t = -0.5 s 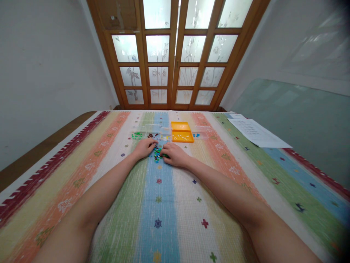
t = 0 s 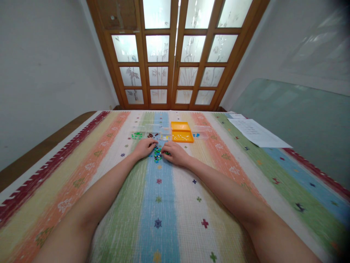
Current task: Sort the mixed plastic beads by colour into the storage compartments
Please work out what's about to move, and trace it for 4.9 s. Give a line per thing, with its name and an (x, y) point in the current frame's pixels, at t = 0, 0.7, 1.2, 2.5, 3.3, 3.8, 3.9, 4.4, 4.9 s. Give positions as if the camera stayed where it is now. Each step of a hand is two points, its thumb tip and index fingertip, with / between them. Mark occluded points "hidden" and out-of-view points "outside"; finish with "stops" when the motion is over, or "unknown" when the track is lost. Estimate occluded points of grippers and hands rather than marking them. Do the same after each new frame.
left hand: (155, 144)/(159, 144) (156, 144)/(159, 144) (154, 145)/(159, 144) (149, 141)/(152, 140) (150, 137)/(151, 133) (157, 149)/(157, 149) (157, 149)/(157, 149) (157, 148)/(156, 149) (154, 149)/(156, 150)
right hand: (162, 154)/(162, 155) (174, 140)/(170, 136) (172, 140)/(169, 135) (171, 142)/(168, 139) stops

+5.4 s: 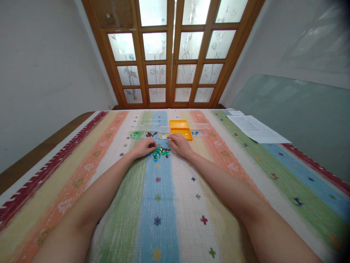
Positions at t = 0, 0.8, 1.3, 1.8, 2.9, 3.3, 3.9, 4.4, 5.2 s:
small green bead: (155, 146) (136, 131) (138, 131) hidden hidden hidden hidden hidden hidden
small blue bead: hidden (166, 145) (166, 146) (167, 146) (198, 127) hidden hidden hidden hidden
left hand: (156, 148)/(156, 149) (137, 132)/(138, 130) (139, 132)/(140, 130) (143, 135)/(145, 132) (154, 145)/(156, 146) (154, 146)/(156, 147) (155, 145)/(157, 146) (157, 147)/(160, 147) (155, 144)/(156, 145)
right hand: (170, 141)/(167, 139) (167, 147)/(165, 146) (168, 147)/(165, 147) (168, 148)/(167, 148) (200, 128)/(199, 128) (192, 134)/(191, 134) (168, 148)/(161, 147) (167, 149)/(163, 148) (169, 147)/(168, 147)

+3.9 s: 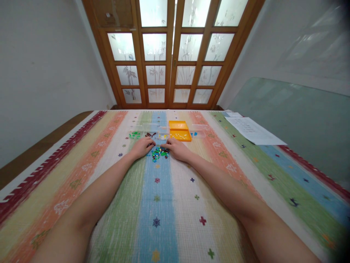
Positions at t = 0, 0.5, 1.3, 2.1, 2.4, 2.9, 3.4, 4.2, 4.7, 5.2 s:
small green bead: hidden hidden hidden hidden hidden (157, 145) (157, 144) (133, 132) (137, 132) hidden
small blue bead: hidden hidden hidden hidden hidden hidden hidden (168, 146) (171, 142) (193, 129)
left hand: (154, 146)/(156, 147) (156, 147)/(159, 147) (154, 144)/(155, 146) (152, 144)/(154, 144) (152, 144)/(154, 144) (156, 146)/(159, 146) (157, 145)/(158, 146) (134, 132)/(134, 133) (137, 134)/(138, 131) (148, 140)/(151, 138)
right hand: (166, 148)/(160, 147) (166, 150)/(162, 149) (168, 147)/(167, 148) (179, 135)/(178, 136) (187, 132)/(185, 133) (186, 133)/(182, 131) (179, 137)/(177, 136) (168, 148)/(167, 148) (171, 144)/(171, 145) (195, 128)/(194, 129)

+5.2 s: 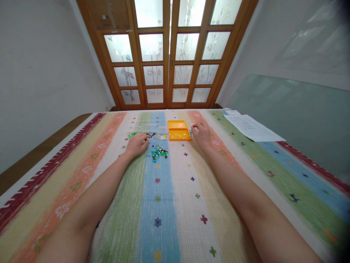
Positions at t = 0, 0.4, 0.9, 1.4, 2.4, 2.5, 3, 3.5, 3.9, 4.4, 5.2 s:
small green bead: hidden hidden hidden hidden hidden hidden hidden hidden (156, 148) (154, 149) (140, 136)
left hand: (148, 141)/(151, 139) (153, 146)/(155, 145) (153, 147)/(154, 147) (151, 144)/(152, 143) (145, 138)/(147, 132) (147, 139)/(150, 134) (153, 145)/(156, 144) (154, 148)/(157, 148) (155, 149)/(158, 150) (155, 152)/(156, 152) (142, 136)/(142, 137)
right hand: (194, 127)/(193, 128) (196, 127)/(196, 129) (194, 129)/(192, 129) (181, 135)/(179, 135) (179, 137)/(176, 137) (179, 138)/(176, 137) (173, 142)/(171, 142) (173, 142)/(173, 143) (172, 144)/(172, 145) (172, 144)/(173, 145) (170, 152)/(167, 154)

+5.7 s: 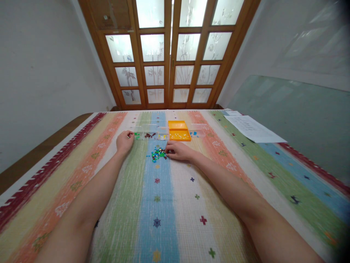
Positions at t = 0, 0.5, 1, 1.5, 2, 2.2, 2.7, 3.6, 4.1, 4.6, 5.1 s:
left hand: (133, 135)/(134, 135) (133, 136)/(134, 136) (134, 136)/(134, 136) (132, 133)/(133, 135) (143, 137)/(146, 136) (153, 145)/(156, 144) (151, 145)/(153, 145) (145, 139)/(147, 139) (146, 140)/(148, 140) (147, 141)/(148, 141) (148, 142)/(150, 143)
right hand: (167, 155)/(166, 155) (168, 152)/(167, 152) (181, 135)/(181, 135) (172, 147)/(169, 147) (167, 155)/(166, 156) (168, 151)/(167, 152) (193, 129)/(193, 131) (149, 166)/(144, 161) (157, 149)/(153, 149) (193, 123)/(190, 127) (186, 130)/(185, 135)

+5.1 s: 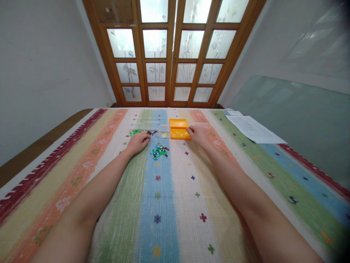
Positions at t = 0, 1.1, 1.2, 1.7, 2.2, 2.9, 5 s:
small blue bead: hidden (167, 141) (179, 133) (195, 129) (195, 129) hidden hidden
left hand: (149, 140)/(151, 140) (153, 144)/(155, 144) (154, 145)/(156, 146) (153, 158)/(149, 154) (157, 152)/(157, 151) (155, 155)/(156, 155) unknown
right hand: (188, 129)/(187, 133) (169, 143)/(168, 143) (180, 134)/(179, 135) (197, 129)/(197, 131) (197, 129)/(195, 131) (190, 131)/(188, 132) (179, 136)/(178, 138)

